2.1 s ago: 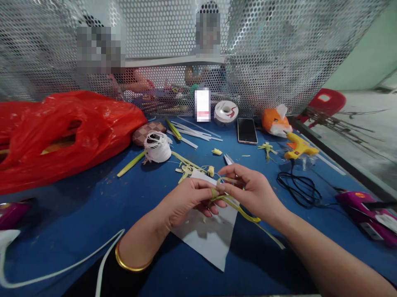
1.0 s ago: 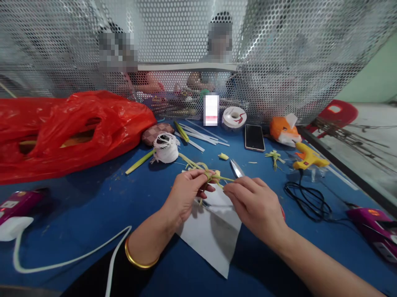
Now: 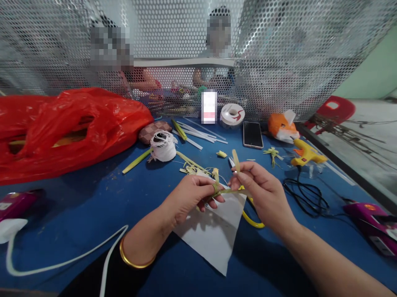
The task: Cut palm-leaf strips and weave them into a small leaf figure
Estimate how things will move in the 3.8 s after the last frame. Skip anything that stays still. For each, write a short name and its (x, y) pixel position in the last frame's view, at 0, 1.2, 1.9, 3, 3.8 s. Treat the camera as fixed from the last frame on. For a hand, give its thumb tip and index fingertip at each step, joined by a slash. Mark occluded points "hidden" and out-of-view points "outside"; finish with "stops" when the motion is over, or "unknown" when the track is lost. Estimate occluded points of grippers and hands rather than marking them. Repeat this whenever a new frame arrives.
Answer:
green woven palm-leaf piece with long loose strips: (216, 191) (220, 191) (221, 190) (217, 178) (220, 181)
left hand: (223, 187)/(225, 193) (220, 188)/(229, 191) (224, 194)/(226, 188) (215, 170)/(222, 174) (223, 177)/(219, 178)
right hand: (240, 173)/(233, 172) (234, 189)/(236, 198) (223, 189)/(230, 196) (229, 182)/(228, 181) (226, 183)/(228, 188)

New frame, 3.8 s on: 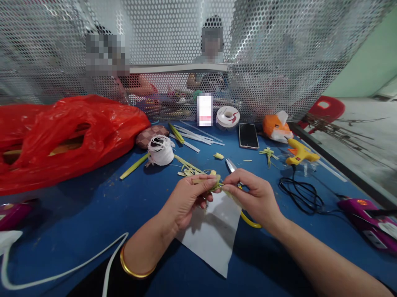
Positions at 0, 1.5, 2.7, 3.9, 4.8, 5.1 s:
green woven palm-leaf piece with long loose strips: (217, 183) (216, 190) (214, 189) (207, 182) (214, 189) (215, 185)
left hand: (220, 179)/(216, 180) (221, 180)/(220, 191) (216, 178)/(216, 185) (204, 168)/(204, 174) (212, 172)/(213, 179) (212, 172)/(212, 179)
right hand: (223, 185)/(225, 190) (222, 187)/(223, 191) (227, 182)/(222, 182) (221, 191)/(223, 202) (214, 195)/(217, 198) (219, 189)/(223, 195)

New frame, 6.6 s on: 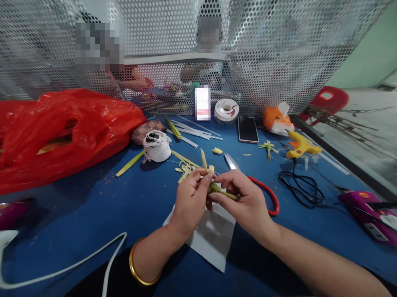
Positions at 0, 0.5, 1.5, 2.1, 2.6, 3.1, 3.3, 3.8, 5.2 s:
green woven palm-leaf piece with long loose strips: (215, 188) (214, 189) (214, 180) (215, 179) (218, 179) (217, 177) (218, 179) (216, 182) (216, 179)
left hand: (214, 173)/(215, 181) (209, 177)/(211, 187) (214, 171)/(219, 173) (215, 170)/(219, 172) (220, 178)/(222, 173) (218, 175)/(219, 170) (218, 176)/(219, 171) (216, 172)/(221, 179) (217, 177)/(215, 172)
right hand: (213, 194)/(215, 186) (212, 195)/(217, 193) (219, 185)/(224, 182) (222, 186)/(217, 189) (223, 185)/(218, 190) (224, 189)/(222, 193) (229, 179)/(224, 179) (227, 177)/(221, 178) (215, 188)/(223, 204)

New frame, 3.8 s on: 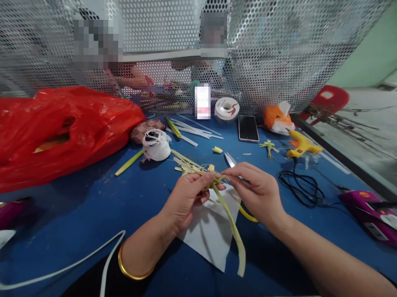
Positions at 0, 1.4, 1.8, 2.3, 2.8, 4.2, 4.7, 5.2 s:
green woven palm-leaf piece with long loose strips: (216, 181) (216, 178) (214, 179) (225, 209) (227, 212) (209, 168) (215, 177) (215, 179)
left hand: (216, 172)/(221, 178) (217, 176)/(215, 171) (216, 173)/(216, 174) (235, 202)/(237, 208) (238, 213)/(235, 225) (207, 166)/(208, 163) (218, 177)/(216, 171) (217, 179)/(212, 172)
right hand: (227, 176)/(221, 178) (215, 187)/(223, 204) (219, 196)/(229, 212) (219, 189)/(220, 191) (219, 188)/(221, 193) (229, 170)/(228, 177) (210, 190)/(216, 206) (210, 198)/(223, 213)

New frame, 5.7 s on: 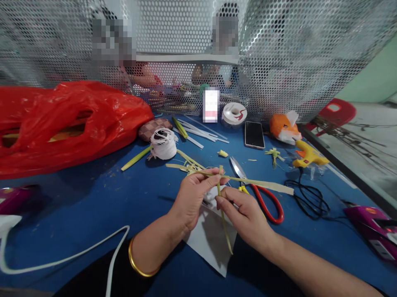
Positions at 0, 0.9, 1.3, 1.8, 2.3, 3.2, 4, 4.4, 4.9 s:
green woven palm-leaf piece with long loose strips: (221, 179) (222, 184) (218, 179) (224, 182) (223, 183) (229, 196) (234, 214) (230, 202) (224, 185)
left hand: (223, 173)/(221, 172) (226, 183)/(221, 179) (218, 170)/(222, 174) (227, 181)/(225, 177) (225, 184)/(224, 177) (231, 188)/(238, 194) (241, 212)/(240, 223) (237, 192)/(242, 203) (227, 181)/(228, 178)
right hand: (218, 197)/(227, 214) (215, 204)/(228, 219) (229, 183)/(232, 190) (234, 181)/(234, 189) (237, 183)/(236, 191) (272, 153)/(243, 167) (228, 187)/(233, 196) (241, 171)/(234, 170) (226, 188)/(233, 204)

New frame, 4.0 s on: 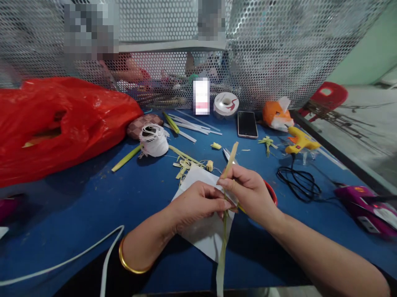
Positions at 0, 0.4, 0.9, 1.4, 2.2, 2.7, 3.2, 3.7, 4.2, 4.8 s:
green woven palm-leaf piece with long loose strips: (226, 206) (222, 194) (216, 178) (214, 180) (207, 170) (214, 169) (216, 175) (223, 180) (227, 172) (216, 181)
left hand: (233, 204)/(233, 214) (228, 184)/(234, 194) (218, 173)/(219, 171) (215, 174)/(216, 173) (201, 158)/(209, 165) (209, 164)/(214, 169) (211, 175)/(216, 174) (211, 173)/(212, 171) (218, 173)/(218, 177) (215, 174)/(220, 168)
right hand: (219, 180)/(225, 188) (232, 163)/(225, 162) (217, 181)/(225, 196) (217, 187)/(225, 202) (237, 163)/(229, 167) (223, 173)/(223, 178) (235, 156)/(226, 167) (220, 172)/(227, 180) (226, 164)/(232, 173) (215, 175)/(222, 185)

